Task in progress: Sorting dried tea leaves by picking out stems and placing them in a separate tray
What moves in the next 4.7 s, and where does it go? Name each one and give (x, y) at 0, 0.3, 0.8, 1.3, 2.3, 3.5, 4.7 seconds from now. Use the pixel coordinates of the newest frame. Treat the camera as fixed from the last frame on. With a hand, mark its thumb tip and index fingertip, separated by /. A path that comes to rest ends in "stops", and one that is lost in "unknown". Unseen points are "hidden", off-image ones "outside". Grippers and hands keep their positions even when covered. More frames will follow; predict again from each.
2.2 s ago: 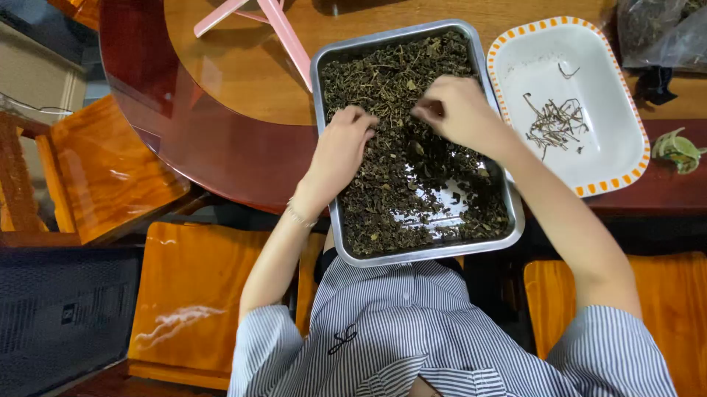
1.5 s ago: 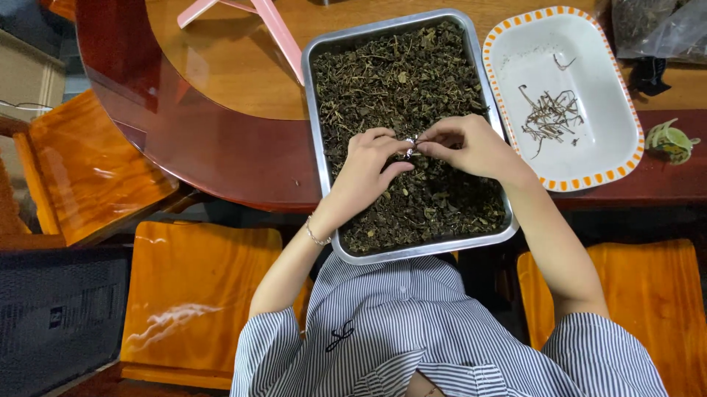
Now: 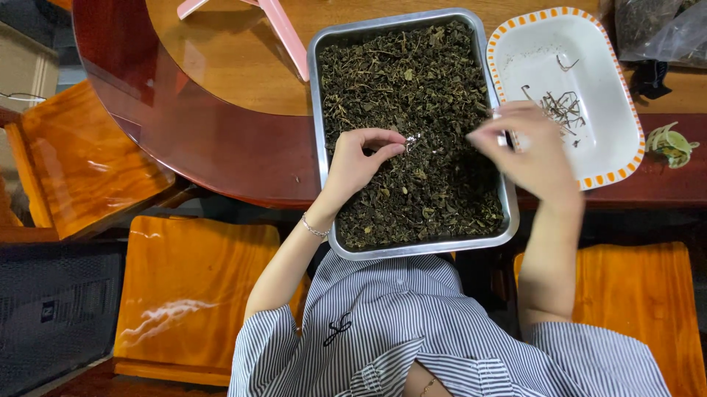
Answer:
left hand: (405, 147)/(407, 138) (406, 154)/(407, 143) (408, 152)/(407, 134) (404, 155)/(410, 123) (391, 151)/(393, 148) (397, 137)/(401, 129) (406, 150)/(404, 149)
right hand: (477, 136)/(479, 135) (525, 124)/(541, 126) (421, 156)/(420, 149) (474, 129)/(481, 124) (415, 152)/(419, 148) (399, 176)/(401, 170) (418, 158)/(414, 135)

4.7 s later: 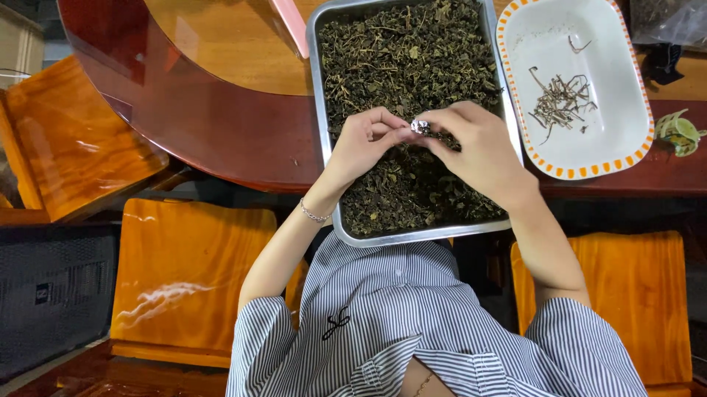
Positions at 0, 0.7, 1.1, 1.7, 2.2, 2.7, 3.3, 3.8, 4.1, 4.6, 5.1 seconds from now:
left hand: (411, 132)/(409, 131) (405, 151)/(411, 146) (409, 152)/(412, 142) (422, 164)/(418, 148) (414, 157)/(416, 141) (352, 132)/(343, 91) (337, 139)/(327, 97) (283, 150)/(278, 130) (294, 153)/(296, 156) (386, 134)/(387, 134) (382, 143)/(378, 145)
right hand: (424, 141)/(420, 117) (557, 93)/(564, 75) (423, 161)/(425, 155) (429, 160)/(433, 156) (584, 105)/(583, 99) (493, 142)/(500, 115) (514, 120)/(516, 94) (513, 118)/(513, 95) (517, 118)/(515, 95) (452, 139)/(445, 132) (419, 152)/(423, 150)

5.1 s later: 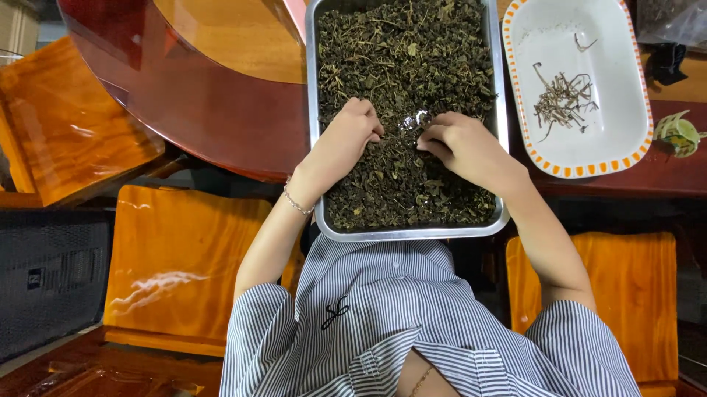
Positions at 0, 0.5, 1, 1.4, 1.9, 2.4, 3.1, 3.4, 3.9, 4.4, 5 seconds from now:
left hand: (383, 137)/(379, 139) (388, 125)/(377, 129) (407, 133)/(404, 118) (415, 137)/(414, 133) (404, 126)/(399, 120) (379, 134)/(370, 129) (397, 107)/(391, 96) (393, 104)/(395, 109) (387, 103)/(389, 105) (372, 115)/(378, 112) (413, 116)/(403, 115)
right hand: (420, 147)/(424, 145) (428, 130)/(422, 128) (426, 126)/(420, 124) (414, 142)/(409, 127) (459, 123)/(458, 99) (446, 109)/(431, 111) (471, 106)/(466, 95) (555, 96)/(560, 80) (409, 123)/(408, 113) (442, 105)/(437, 101) (511, 84)/(521, 72)

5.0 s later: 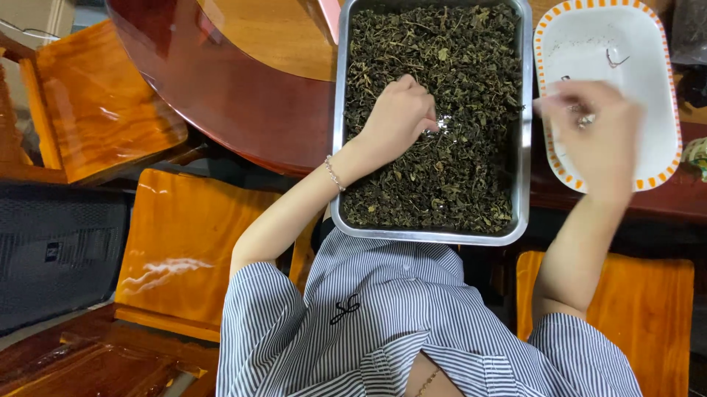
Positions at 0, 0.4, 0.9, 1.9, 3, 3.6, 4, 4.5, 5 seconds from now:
short thick tea stem: hidden hidden hidden hidden (456, 124) (577, 105) (566, 81) stops
left hand: (438, 126)/(429, 124) (444, 140)/(440, 134) (420, 145)/(414, 147) (436, 138)/(428, 134) (447, 114)/(452, 117) (439, 149)/(437, 140) (426, 144)/(423, 142) (433, 160)/(430, 151) (445, 158)/(441, 152)
right hand: (542, 101)/(553, 90) (460, 136)/(459, 132) (609, 99)/(634, 121) (470, 138)/(472, 130) (462, 128)/(460, 126) (577, 105)/(580, 106) (456, 164)/(456, 160) (442, 152)/(446, 148) (451, 150)/(450, 141)

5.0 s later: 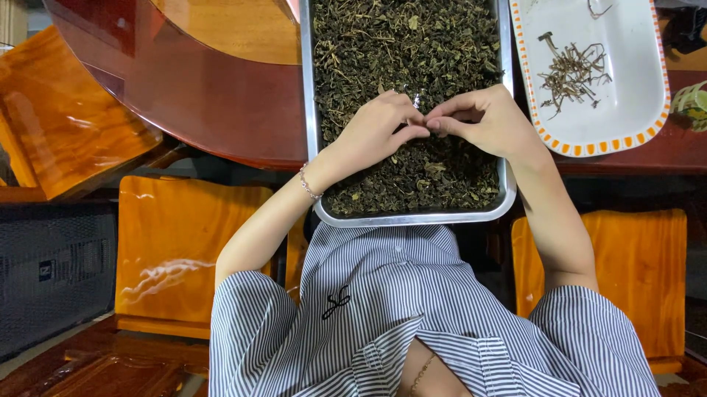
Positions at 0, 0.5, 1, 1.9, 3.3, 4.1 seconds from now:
left hand: (425, 134)/(421, 128) (418, 181)/(422, 161) (418, 136)/(413, 133) (369, 93)/(385, 92) (417, 121)/(416, 116) (417, 120)/(417, 118)
right hand: (430, 124)/(429, 115) (582, 74)/(584, 58) (436, 164)/(423, 169) (422, 120)/(413, 117) (426, 120)/(421, 112) (431, 116)/(436, 118)

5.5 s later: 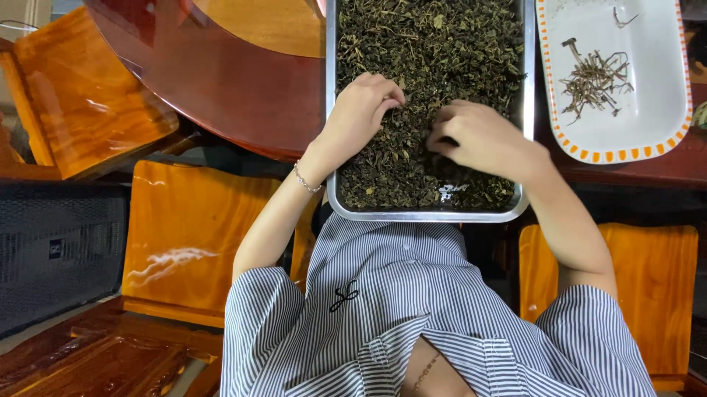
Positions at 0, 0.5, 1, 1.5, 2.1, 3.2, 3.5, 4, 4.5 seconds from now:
left hand: (396, 101)/(401, 103) (416, 99)/(420, 97) (413, 119)/(423, 80) (406, 132)/(409, 129) (389, 102)/(404, 94) (361, 160)/(367, 123) (377, 151)/(391, 128) (403, 117)/(403, 104) (407, 145)/(411, 131)
right hand: (432, 150)/(432, 152) (415, 115)/(418, 106) (479, 105)/(484, 100) (499, 99)/(498, 91) (414, 130)/(411, 122) (399, 140)/(405, 137) (438, 128)/(439, 132) (621, 82)/(612, 87) (475, 124)/(466, 120)

